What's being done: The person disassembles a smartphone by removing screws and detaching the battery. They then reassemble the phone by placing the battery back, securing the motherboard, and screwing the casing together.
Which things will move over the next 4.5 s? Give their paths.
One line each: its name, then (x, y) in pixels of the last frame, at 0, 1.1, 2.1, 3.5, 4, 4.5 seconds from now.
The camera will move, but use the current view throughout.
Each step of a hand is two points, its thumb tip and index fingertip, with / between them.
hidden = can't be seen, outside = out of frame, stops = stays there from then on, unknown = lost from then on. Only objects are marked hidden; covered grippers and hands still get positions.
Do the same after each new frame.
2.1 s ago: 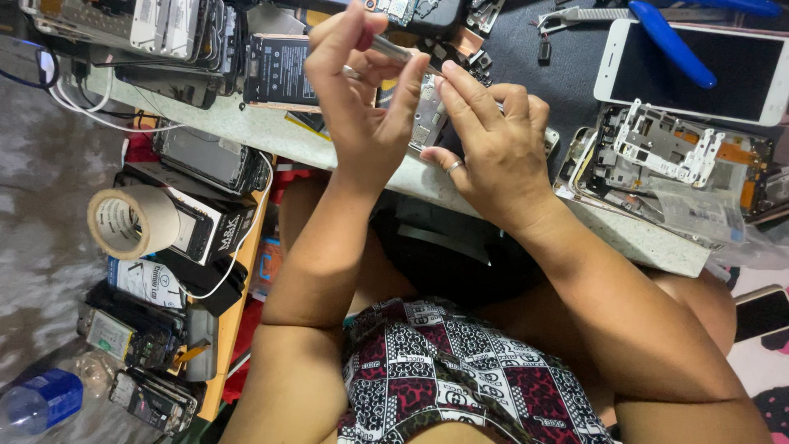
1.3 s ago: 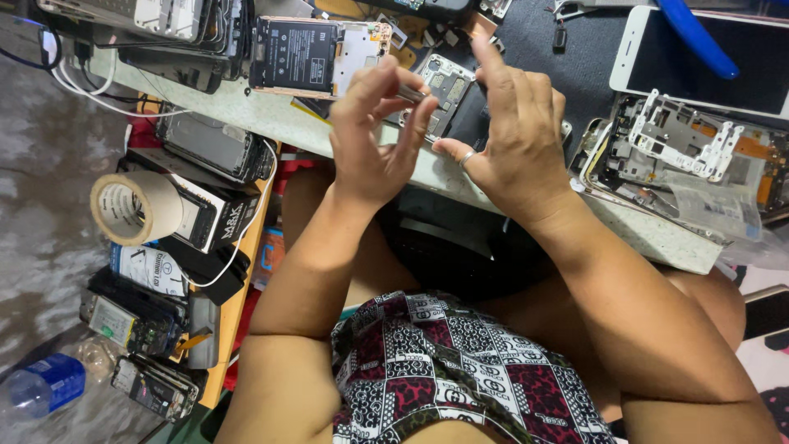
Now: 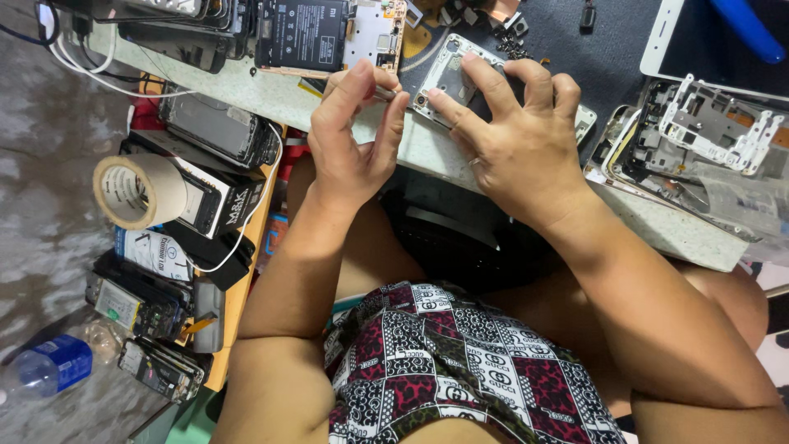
red-capped precision screwdriver: (383, 94) (398, 84) hidden (413, 101) (404, 90) (409, 103)
opened white smartphone with black battery: (499, 109) (505, 108) (510, 113) (524, 113) (521, 113) (514, 111)
left hand: (407, 94)/(360, 68) (422, 89)/(379, 47) (431, 100)/(418, 61) (421, 107)/(383, 56) (425, 101)/(373, 49) (430, 114)/(388, 75)
right hand: (463, 133)/(437, 101) (466, 136)/(432, 103) (443, 133)/(446, 116) (451, 129)/(446, 107) (442, 112)/(451, 100) (467, 93)/(473, 95)

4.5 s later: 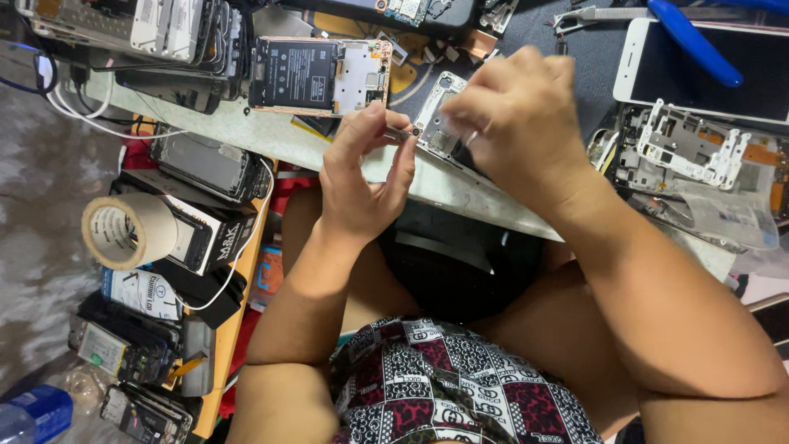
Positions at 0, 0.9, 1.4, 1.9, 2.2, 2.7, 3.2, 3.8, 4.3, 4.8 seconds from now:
red-capped precision screwdriver: (393, 132) (390, 133) (407, 134) (391, 133) (412, 142) (392, 125) (400, 132) stops
left hand: (414, 141)/(372, 107) (416, 137)/(388, 105) (415, 139)/(396, 108) (414, 141)/(375, 105) (411, 148)/(398, 125) (428, 135)/(383, 90) (420, 135)/(391, 93) (417, 135)/(390, 100) (422, 139)/(396, 99) (416, 140)/(382, 102)
right hand: (448, 121)/(454, 123) (436, 150)/(430, 138) (439, 151)/(433, 139) (439, 150)/(431, 135) (436, 148)/(430, 134) (435, 148)/(433, 132) (436, 148)/(434, 132) (437, 150)/(433, 133) (439, 149)/(435, 139) (443, 148)/(435, 133)

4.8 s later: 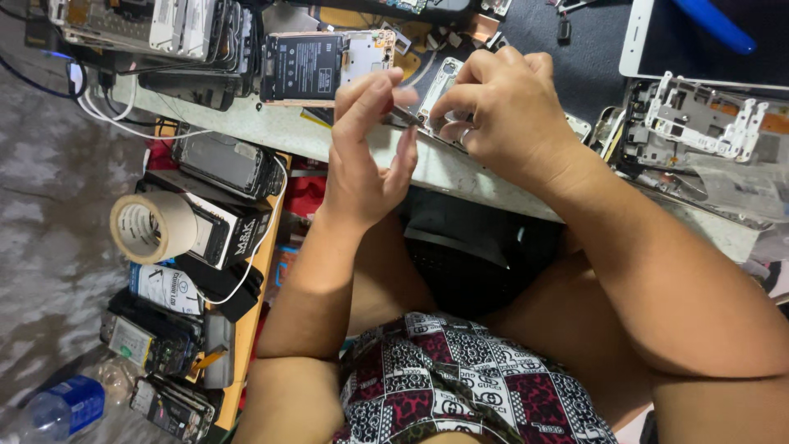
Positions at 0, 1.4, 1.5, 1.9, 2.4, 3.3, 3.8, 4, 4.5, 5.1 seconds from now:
red-capped precision screwdriver: (401, 117) (417, 132) (420, 133) (444, 132) (419, 123) (435, 129) (442, 130) (439, 126) (442, 125) (446, 133)
left hand: (416, 125)/(377, 86) (431, 139)/(394, 108) (434, 138)/(399, 107) (445, 136)/(435, 109) (439, 129)/(404, 93) (449, 135)/(422, 102) (458, 133)/(437, 106) (453, 135)/(430, 103) (449, 135)/(428, 102) (453, 135)/(435, 107)
right hand: (447, 134)/(438, 119) (466, 119)/(467, 116) (466, 120)/(465, 117) (470, 118)/(466, 114) (464, 118)/(465, 115) (461, 144)/(452, 132) (461, 142)/(450, 129) (463, 147)/(456, 137) (464, 145)/(459, 139) (466, 141)/(457, 134)

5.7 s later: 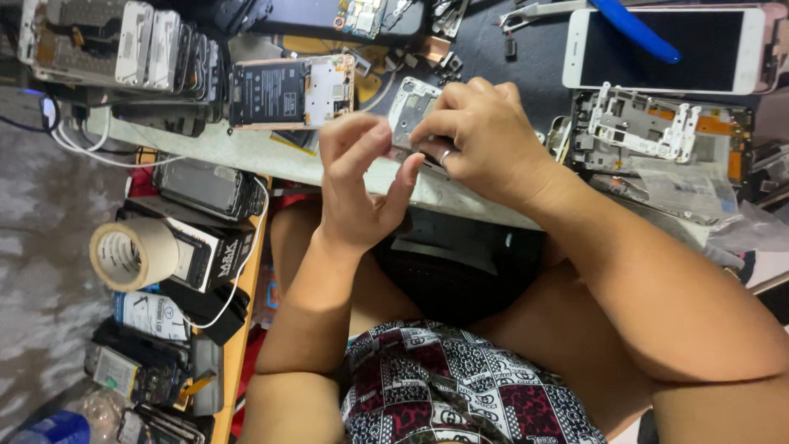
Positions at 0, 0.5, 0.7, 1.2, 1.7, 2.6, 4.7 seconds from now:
red-capped precision screwdriver: (394, 148) (365, 140) (363, 139) (321, 155) (340, 151) (376, 139) hidden
opened white smartphone with black battery: (460, 141) (457, 136) (457, 135) (454, 138) (451, 138) (435, 152) (452, 146)
left hand: (411, 155)/(380, 130) (390, 145)/(330, 120) (390, 138)/(349, 117) (353, 153)/(272, 147) (363, 147)/(355, 136) (385, 139)/(383, 129) outside
right hand: (424, 151)/(419, 145) (423, 153)/(417, 144) (416, 152)/(417, 141) (435, 99)/(454, 99) (438, 177)/(448, 96) (437, 182)/(461, 120) (424, 193)/(423, 132)

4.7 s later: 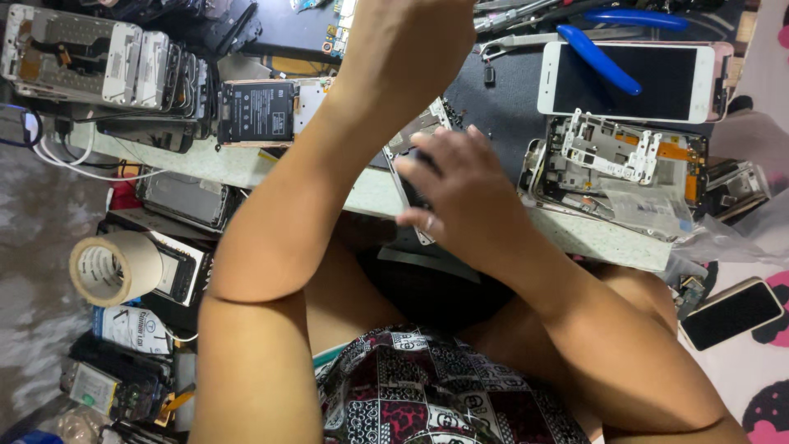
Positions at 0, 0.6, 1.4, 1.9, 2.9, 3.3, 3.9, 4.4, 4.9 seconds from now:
slim metal craft knife: hidden (343, 152) (366, 219) (365, 225) (377, 232) (377, 231) (382, 229) stops
left hand: (456, 16)/(453, 24) (394, 165)/(379, 147) (385, 186)/(383, 183) (388, 193)/(383, 190) (394, 197)/(396, 193) (394, 193)/(396, 191) (399, 199)/(402, 192) (401, 195)/(403, 189) (399, 192)/(402, 188)
right hand: (404, 215)/(402, 158) (431, 160)/(433, 154) (419, 205)/(418, 152) (421, 207)/(411, 159) stops

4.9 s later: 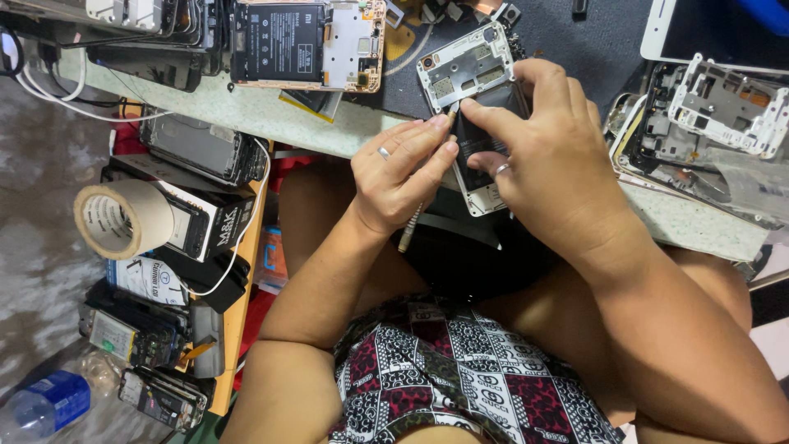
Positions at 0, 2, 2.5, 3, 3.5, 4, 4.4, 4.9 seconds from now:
red-capped precision screwdriver: hidden hidden hidden hidden (414, 53) (437, 53) (446, 52) (455, 54)
opened white smartphone with black battery: (480, 121) (496, 126) (492, 121) (484, 117) (486, 114) (496, 115) (496, 117) (499, 122)
right hand: (475, 167)/(468, 104) (459, 159)/(474, 97) (460, 163)/(474, 101) (460, 167)/(473, 104) (464, 165)/(465, 95) (472, 165)/(475, 95) stops

